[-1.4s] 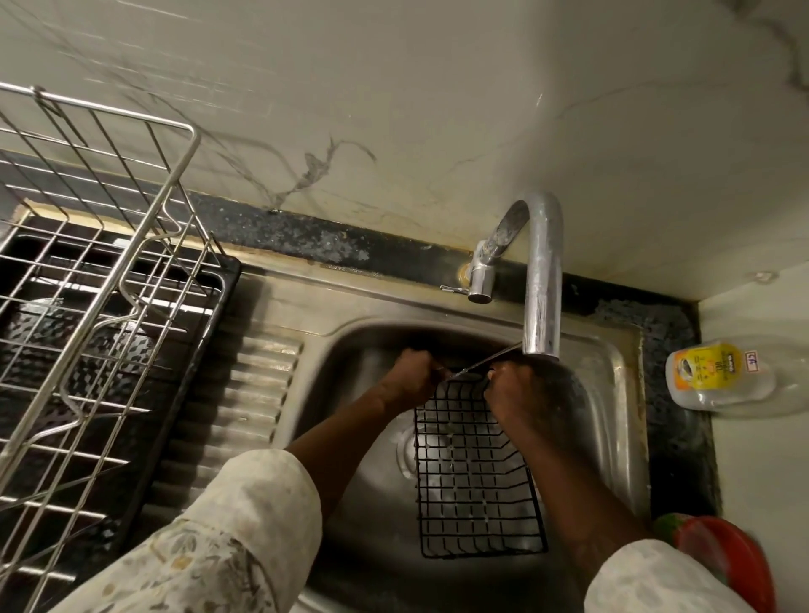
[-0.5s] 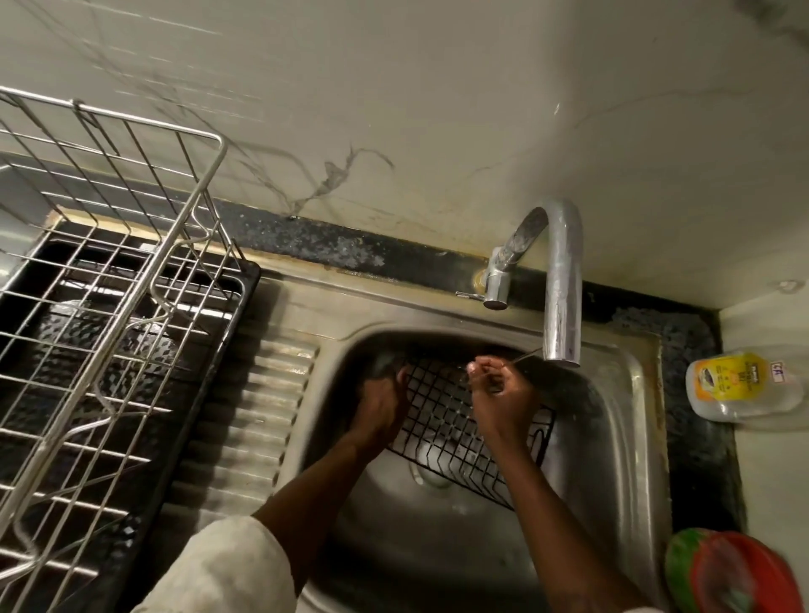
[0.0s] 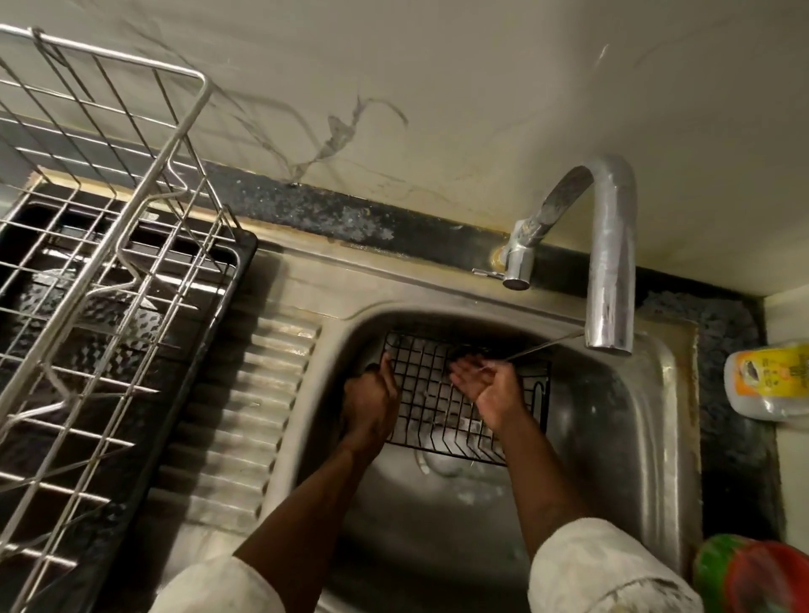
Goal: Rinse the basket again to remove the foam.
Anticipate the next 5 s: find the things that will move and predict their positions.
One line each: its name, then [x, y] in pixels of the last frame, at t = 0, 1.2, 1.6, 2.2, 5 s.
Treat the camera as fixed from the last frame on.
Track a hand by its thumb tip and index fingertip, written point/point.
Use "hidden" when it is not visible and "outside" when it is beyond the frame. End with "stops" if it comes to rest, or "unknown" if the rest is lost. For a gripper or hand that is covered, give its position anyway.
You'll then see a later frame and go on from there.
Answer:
left hand: [383, 360]/[384, 384] [389, 355]/[387, 403] [389, 355]/[389, 401] [387, 372]/[385, 418] [389, 360]/[388, 394]
right hand: [478, 365]/[465, 360] [479, 373]/[470, 376] [473, 372]/[465, 372] [441, 367]/[428, 348] [444, 400]/[440, 402]

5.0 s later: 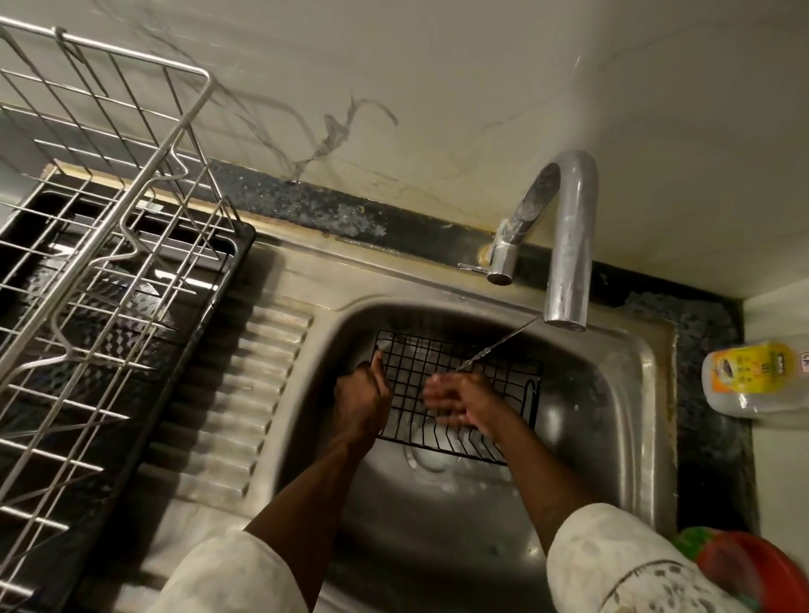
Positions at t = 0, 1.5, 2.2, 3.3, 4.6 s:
black wire basket: [455, 398] [443, 396] stops
left hand: [379, 352]/[378, 386] [372, 353]/[374, 400] [378, 346]/[365, 389] [374, 343]/[358, 399] [380, 343]/[364, 396]
right hand: [432, 393]/[429, 395] [472, 353]/[468, 360] [481, 362]/[468, 347] [440, 367]/[437, 375] [451, 365]/[439, 362]

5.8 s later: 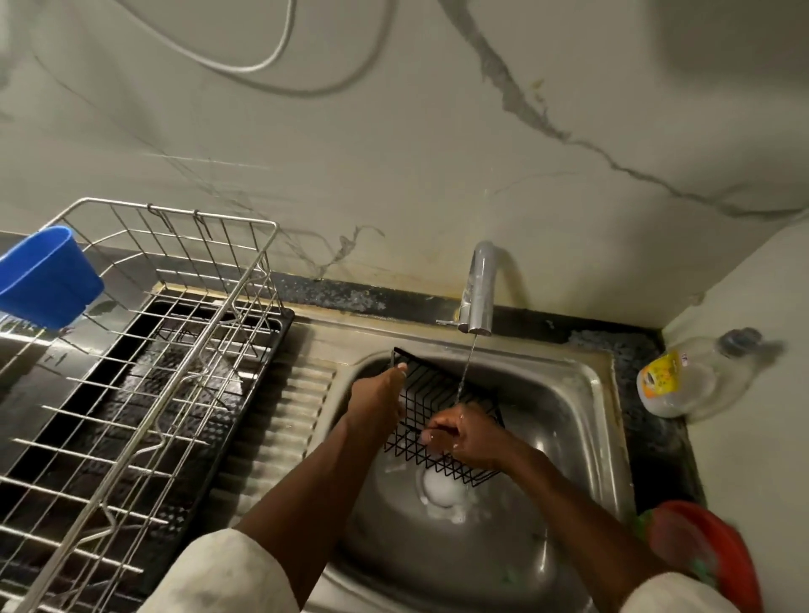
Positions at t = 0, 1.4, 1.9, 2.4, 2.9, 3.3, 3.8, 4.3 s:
black wire basket: [442, 415] [469, 420] [470, 423] [474, 420] [468, 419] [475, 420] stops
left hand: [408, 367]/[405, 387] [447, 375]/[445, 379] [479, 371]/[477, 383] [451, 382]/[448, 390] [475, 404]/[483, 373] [460, 380]/[459, 390] [479, 371]/[478, 397] [470, 360]/[477, 388]
right hand: [418, 434]/[431, 446] [467, 358]/[467, 376] [501, 377]/[500, 398] [490, 386]/[499, 411] [492, 383]/[502, 403] [491, 383]/[498, 411] [489, 369]/[500, 399] [483, 369]/[490, 389]

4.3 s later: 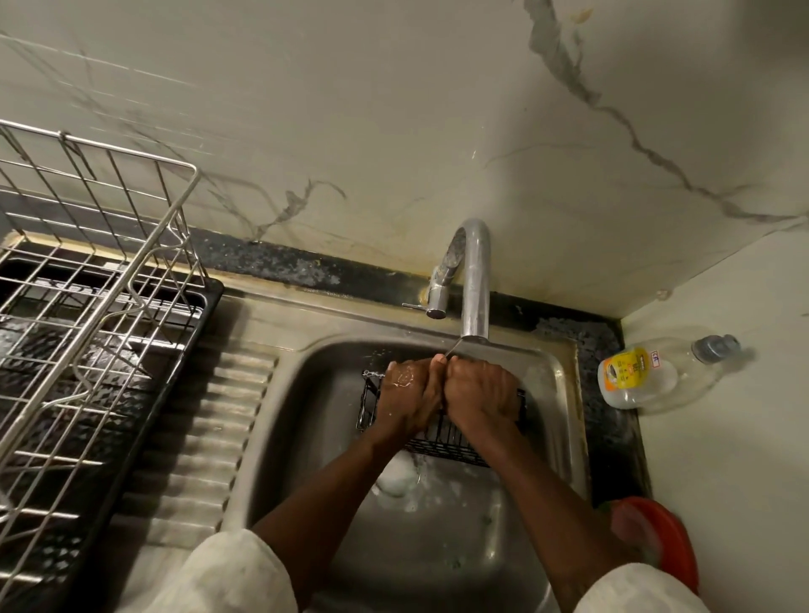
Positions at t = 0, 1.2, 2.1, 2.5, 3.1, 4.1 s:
black wire basket: [442, 420] [472, 429] [467, 420] [442, 418] [443, 400] [445, 400]
left hand: [439, 352]/[444, 381] [398, 373]/[411, 403] [423, 347]/[432, 381] [413, 362]/[413, 395] [395, 351]/[402, 368] [417, 348]/[428, 352]
right hand: [452, 361]/[457, 382] [446, 378]/[456, 389] [431, 367]/[446, 383] [422, 375]/[436, 409] [409, 342]/[426, 358] [424, 382]/[432, 354]

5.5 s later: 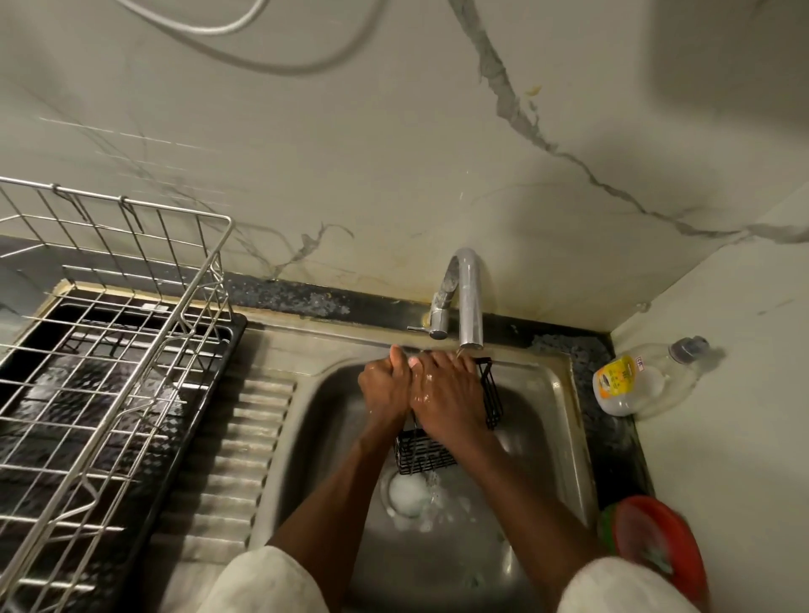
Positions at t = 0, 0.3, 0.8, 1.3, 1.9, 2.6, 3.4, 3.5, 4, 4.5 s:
black wire basket: [442, 415] [441, 422] [439, 420] [435, 412] [453, 423] [441, 420] [443, 419] [444, 419] [429, 424] [443, 422]
left hand: [393, 346]/[407, 382] [399, 347]/[409, 386] [404, 346]/[413, 383] [404, 344]/[411, 352] [418, 345]/[421, 369] [399, 341]/[400, 376] [410, 339]/[414, 367] [406, 339]/[410, 370] [396, 347]/[394, 374] [403, 345]/[408, 378]
right hand: [416, 381]/[419, 372] [435, 350]/[445, 346] [445, 352]/[452, 363] [433, 345]/[441, 364] [469, 367]/[460, 408] [444, 366]/[446, 384] [452, 367]/[442, 394] [415, 375]/[409, 376] [482, 385]/[478, 401] [419, 369]/[414, 394]

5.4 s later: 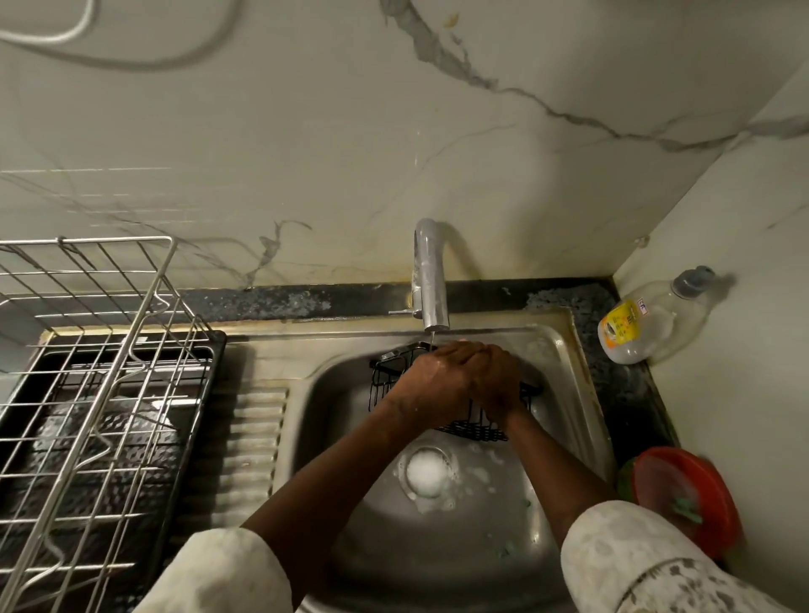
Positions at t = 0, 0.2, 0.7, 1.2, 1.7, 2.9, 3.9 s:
black wire basket: [453, 392] [453, 392] [452, 396] [450, 395] [436, 397] [429, 397] [443, 388]
left hand: [467, 379]/[485, 356] [467, 374]/[476, 349] [455, 385]/[463, 356] [448, 343]/[432, 352] [395, 339]/[385, 359] [397, 333]/[416, 356] [403, 311]/[418, 343]
right hand: [467, 352]/[466, 363] [473, 354]/[465, 366] [467, 347]/[459, 372] [461, 329]/[456, 368] [469, 348]/[480, 384] [435, 321]/[444, 354] [408, 315]/[421, 342]

